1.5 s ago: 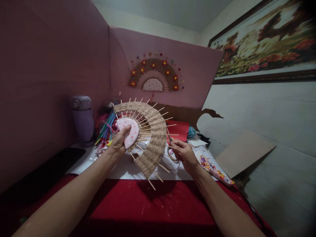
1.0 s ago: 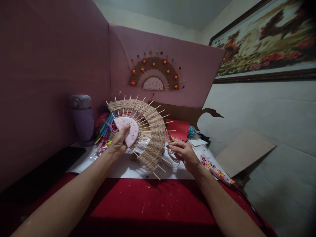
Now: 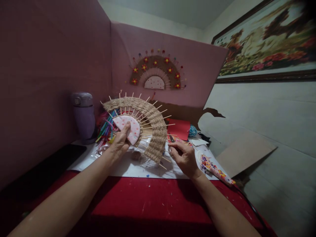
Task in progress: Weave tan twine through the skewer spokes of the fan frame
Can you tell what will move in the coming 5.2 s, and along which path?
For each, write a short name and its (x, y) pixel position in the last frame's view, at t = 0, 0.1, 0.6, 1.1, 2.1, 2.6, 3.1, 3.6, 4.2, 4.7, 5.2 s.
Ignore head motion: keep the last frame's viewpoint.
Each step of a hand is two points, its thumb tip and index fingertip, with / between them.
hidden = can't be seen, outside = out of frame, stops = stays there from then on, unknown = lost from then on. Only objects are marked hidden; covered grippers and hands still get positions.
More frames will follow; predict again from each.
woven twine fan frame with skewer spokes: (140, 120) (139, 121) (139, 120) (149, 124) (136, 114) (136, 113) (143, 101) (153, 94) (156, 102) (151, 97) (152, 94)
left hand: (132, 123)/(131, 122) (131, 123)/(131, 122) (131, 123)/(130, 121) (141, 129)/(141, 124) (136, 123)/(135, 122) (136, 122)/(134, 121) (144, 111)/(143, 110) (149, 103)/(149, 101) (152, 108)/(152, 107) (149, 106)/(148, 104) (151, 105)/(149, 105)
right hand: (171, 148)/(168, 147) (172, 146)/(169, 146) (169, 147)/(167, 148) (174, 142)/(171, 144) (174, 145)/(173, 145) (177, 147)/(171, 144) (178, 138)/(174, 136) (188, 135)/(184, 134) (179, 138)/(175, 134) (179, 139)/(175, 137) (181, 137)/(178, 137)

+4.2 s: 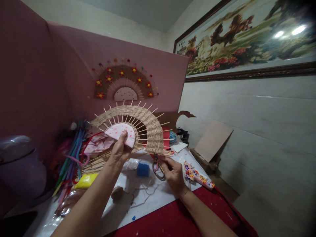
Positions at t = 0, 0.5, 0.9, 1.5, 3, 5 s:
woven twine fan frame with skewer spokes: (130, 123) (124, 120) (123, 117) (127, 122) (136, 130) (144, 143)
small ball of tan twine: (118, 194) (118, 194) (118, 194) (118, 194) (118, 194) (136, 191)
left hand: (127, 132)/(126, 130) (122, 131)/(120, 129) (125, 130)/(123, 129) (126, 131)/(124, 129) (131, 135)/(129, 134) (136, 142)/(138, 140)
right hand: (161, 162)/(157, 158) (161, 164)/(157, 161) (163, 161)/(160, 160) (169, 153)/(166, 154) (173, 153)/(172, 154) (174, 152)/(172, 154)

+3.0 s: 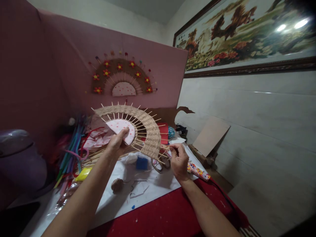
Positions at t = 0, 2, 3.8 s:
woven twine fan frame with skewer spokes: (134, 125) (143, 138) (139, 144)
small ball of tan twine: (118, 186) (136, 183) hidden
left hand: (129, 130)/(128, 129) (135, 136)/(136, 134) (128, 139)/(130, 133)

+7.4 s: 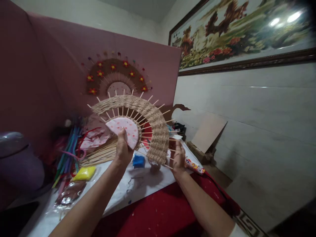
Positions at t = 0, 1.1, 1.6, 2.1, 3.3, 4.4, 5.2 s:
woven twine fan frame with skewer spokes: (133, 120) (125, 120) (141, 126) (156, 145) (155, 150) (160, 144) (163, 142)

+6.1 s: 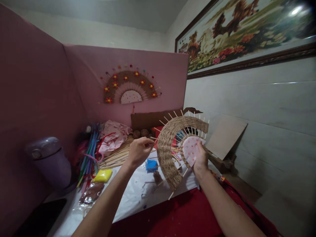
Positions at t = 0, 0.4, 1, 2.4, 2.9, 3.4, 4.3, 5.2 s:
woven twine fan frame with skewer spokes: (179, 143) (180, 142) (183, 141) hidden (187, 139) (187, 139) (188, 140) (195, 139)
small ball of tan twine: (157, 177) (152, 177) (147, 185) hidden (147, 177) stops
left hand: (154, 144)/(155, 145) (156, 146)/(155, 147) (160, 146)/(160, 146) (153, 151)/(156, 153) (155, 153)/(157, 156) (158, 152)/(159, 157) (161, 152)/(166, 150) (169, 159)/(170, 161)

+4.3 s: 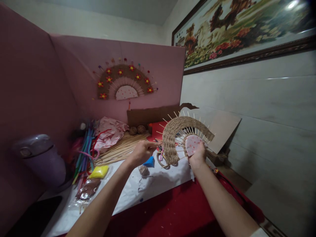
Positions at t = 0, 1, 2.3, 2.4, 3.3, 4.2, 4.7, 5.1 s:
woven twine fan frame with skewer spokes: (184, 135) (191, 134) (198, 132) (198, 131) (197, 131) (188, 135) (185, 135) (183, 135)
small ball of tan twine: (144, 170) (145, 172) hidden hidden hidden (152, 166) (149, 167) (147, 168)
left hand: (157, 148)/(162, 146) (165, 154)/(166, 156) (167, 156)/(165, 161) (168, 155)/(166, 160) (173, 151)/(171, 156) (161, 149)/(158, 151) (158, 148)/(158, 150) (161, 148)/(159, 152)
right hand: (202, 141)/(196, 140) (208, 142)/(203, 140) (214, 141)/(209, 139) (214, 141)/(209, 139) (213, 141)/(208, 140) (205, 141)/(201, 140) (202, 139)/(197, 138) (198, 139)/(194, 138)

